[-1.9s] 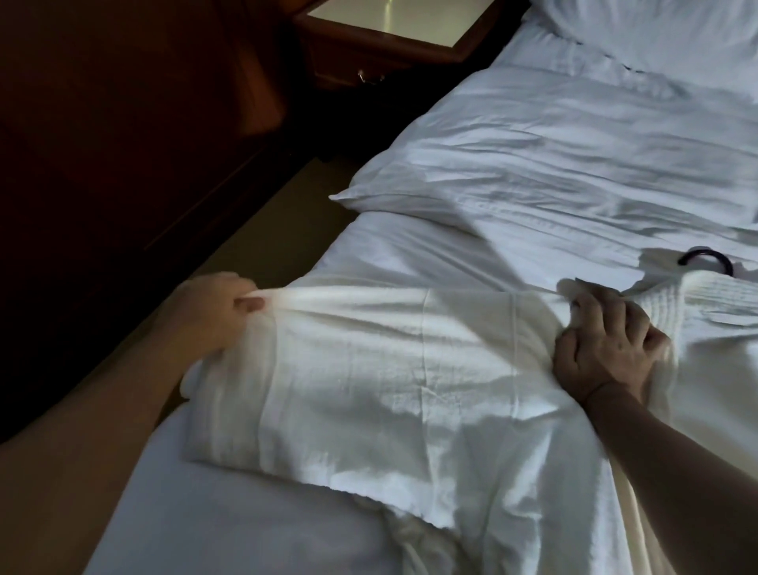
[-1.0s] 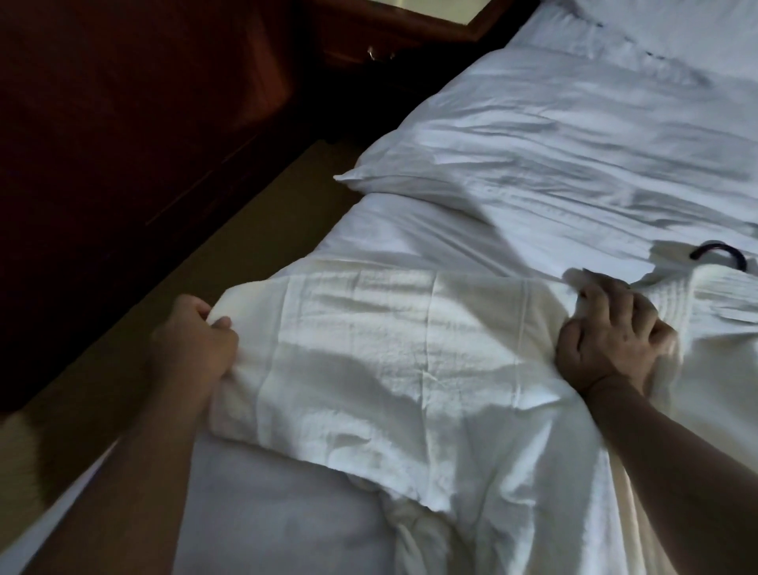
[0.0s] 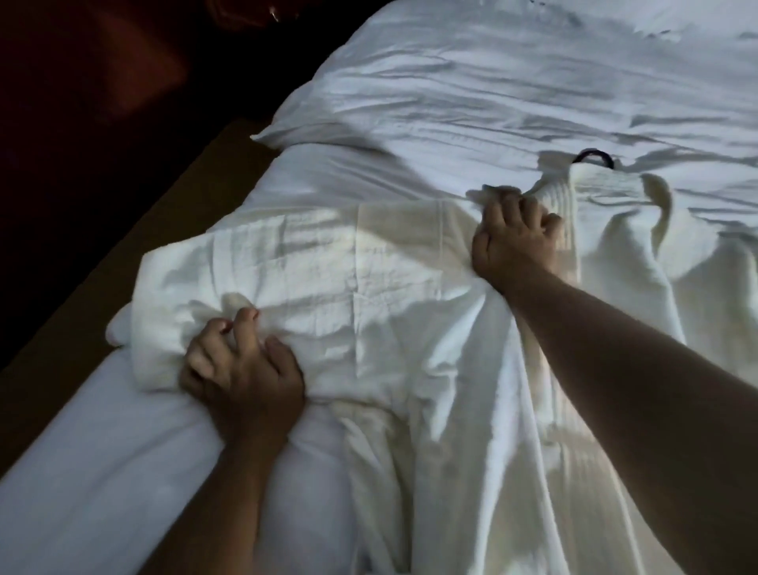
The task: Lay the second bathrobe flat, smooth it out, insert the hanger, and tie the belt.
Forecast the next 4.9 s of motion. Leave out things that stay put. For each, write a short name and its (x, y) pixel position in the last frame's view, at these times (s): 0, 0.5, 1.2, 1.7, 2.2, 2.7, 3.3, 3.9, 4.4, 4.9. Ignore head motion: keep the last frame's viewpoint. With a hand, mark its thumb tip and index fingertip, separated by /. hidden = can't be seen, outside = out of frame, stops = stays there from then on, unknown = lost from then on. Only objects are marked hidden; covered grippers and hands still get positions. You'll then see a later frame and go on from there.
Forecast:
cream bathrobe with chest logo: (545, 451) outside outside hidden outside outside outside outside outside outside
left hand: (272, 347)/(254, 320) outside unknown
right hand: (488, 236)/(496, 217) outside unknown

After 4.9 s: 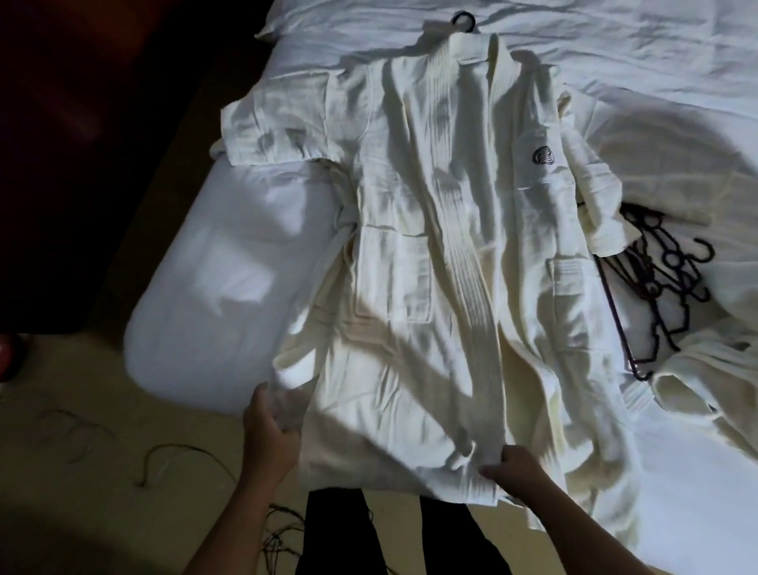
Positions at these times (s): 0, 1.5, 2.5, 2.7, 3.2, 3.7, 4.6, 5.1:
cream bathrobe with chest logo: (462, 261) (459, 264) (456, 262) (457, 260) (459, 257) (453, 237) (454, 217) (441, 171)
cream bathrobe belt: (306, 332) (265, 220) (265, 220) (265, 220) (265, 220) (265, 220) (265, 220) hidden
left hand: (289, 425)/(270, 388) (340, 369)/(334, 371) (299, 431)/(300, 418) (329, 359)/(323, 355) (341, 321)/(334, 314) (337, 254)/(331, 250) (375, 193)/(371, 170) (374, 80)/(366, 72)
right hand: (484, 469)/(489, 468) (481, 394)/(486, 386) (477, 453)/(489, 463) (475, 390)/(480, 398) (477, 343)/(473, 337) (474, 269)/(470, 262) (468, 169)/(458, 164) (456, 123)/(444, 117)

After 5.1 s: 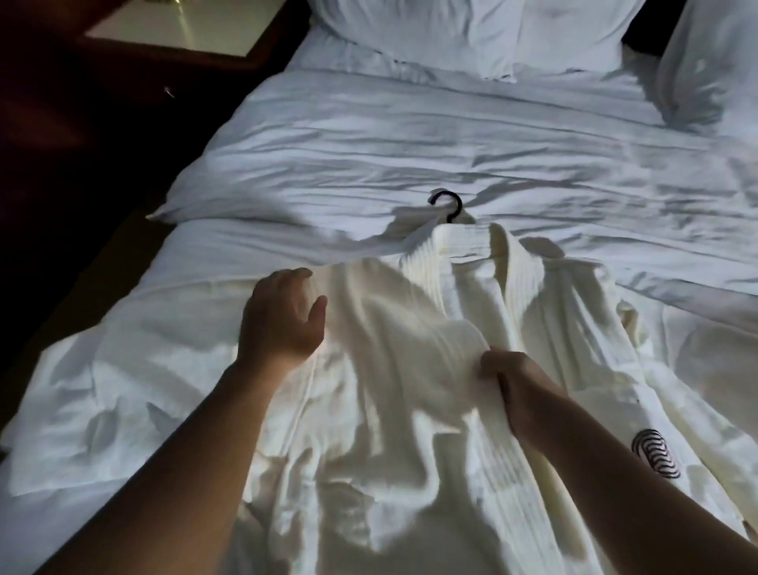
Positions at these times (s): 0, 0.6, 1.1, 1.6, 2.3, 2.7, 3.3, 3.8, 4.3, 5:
cream bathrobe with chest logo: (462, 486) (455, 432) (459, 435) (457, 437) (463, 406) (439, 404) (430, 420) (417, 428) (428, 446) (480, 552)
left hand: (319, 301)/(306, 281) (296, 300)/(290, 275) (292, 298)/(288, 273) (291, 300)/(288, 274) (296, 308)/(296, 290) (231, 286)/(212, 298) (71, 354)/(51, 381) (47, 377)/outside (74, 399)/(2, 380) (176, 432)/(143, 409)
right hand: (473, 377)/(450, 366) (448, 298)/(431, 277) (425, 257)/(420, 247) (392, 275)/(376, 241) (334, 290)/(339, 270) (335, 291)/(341, 270) (337, 290)/(344, 269) (338, 290)/(344, 269) (338, 291)/(345, 271) (334, 362)/(337, 310)

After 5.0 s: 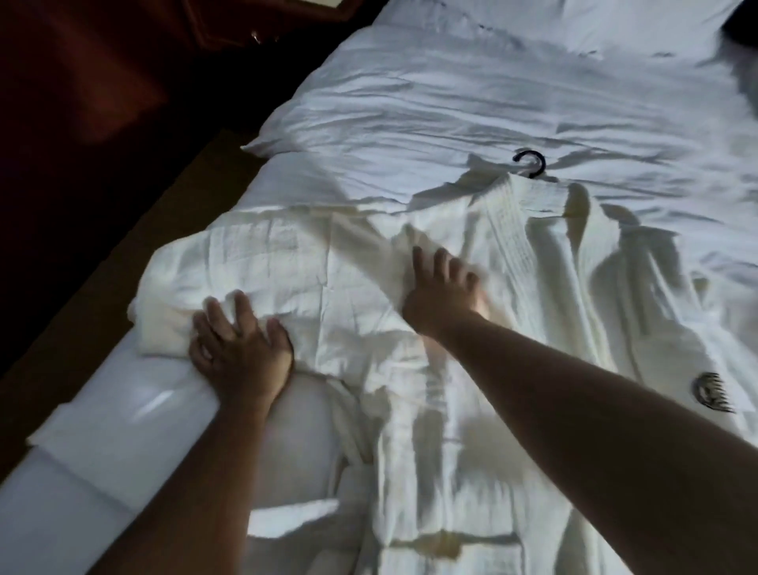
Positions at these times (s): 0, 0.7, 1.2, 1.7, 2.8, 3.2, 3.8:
cream bathrobe with chest logo: (521, 486) outside outside outside outside outside outside
left hand: (273, 330)/(244, 307) outside outside unknown
right hand: (416, 292)/(422, 246) outside outside outside outside outside outside

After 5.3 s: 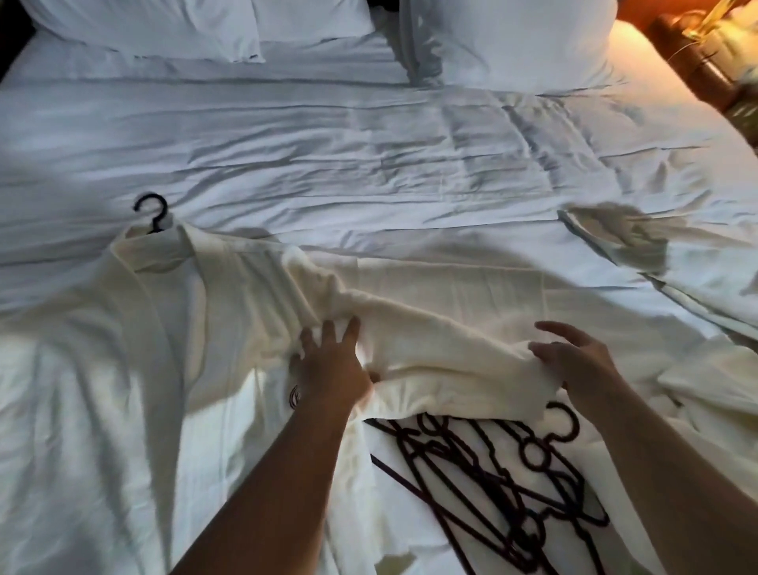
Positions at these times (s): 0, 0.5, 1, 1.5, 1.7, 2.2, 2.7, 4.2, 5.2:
cream bathrobe with chest logo: (207, 474) (225, 446) (227, 441) (235, 426) (233, 425) (274, 417) (303, 411) (245, 421) (225, 432)
left hand: (379, 371)/(353, 315) (369, 369)/(374, 337) (361, 379)/(365, 332) (353, 326)/(360, 302) (360, 285)/(361, 274) (361, 288)/(349, 276) (359, 271)/(344, 268) (322, 271)/(312, 243) (229, 279)/(229, 277)
right hand: (534, 341)/(536, 326) (528, 319)/(528, 322) (531, 360)/(527, 351) (513, 324)/(522, 312) (515, 305)/(523, 303) (532, 288)/(557, 270) (530, 346)/(544, 291) (392, 277)/(403, 274) (393, 277)/(406, 281)

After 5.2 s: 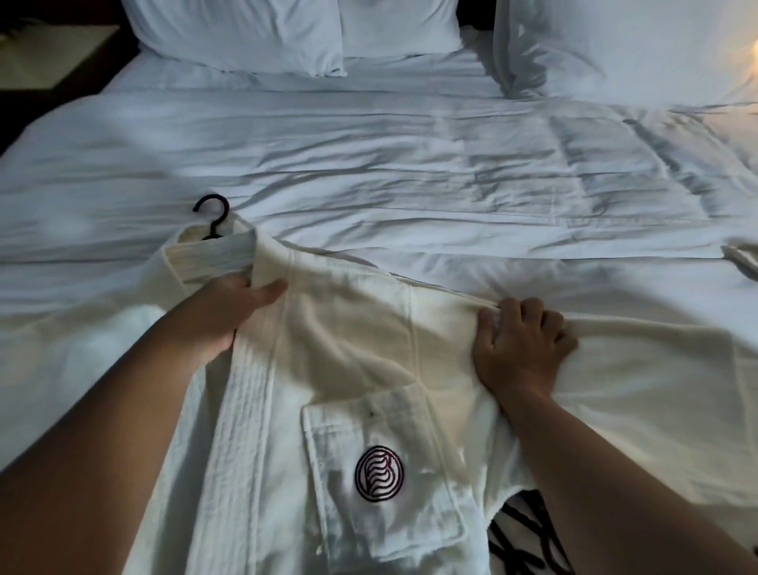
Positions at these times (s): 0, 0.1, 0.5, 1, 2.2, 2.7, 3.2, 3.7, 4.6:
cream bathrobe with chest logo: (255, 510) (254, 511) (243, 511) (252, 502) (270, 497) (250, 529) outside outside outside
left hand: (285, 301)/(285, 298) (269, 332)/(269, 311) (247, 320)/(240, 302) (302, 249)/(295, 257) (394, 334)/(380, 287) (395, 332)/(380, 287) outside outside unknown
right hand: (490, 318)/(503, 324) (489, 317)/(502, 323) (492, 316)/(503, 324) (498, 315)/(503, 324) (596, 364)/(600, 316) (621, 371)/(643, 332) outside/(586, 555) outside unknown

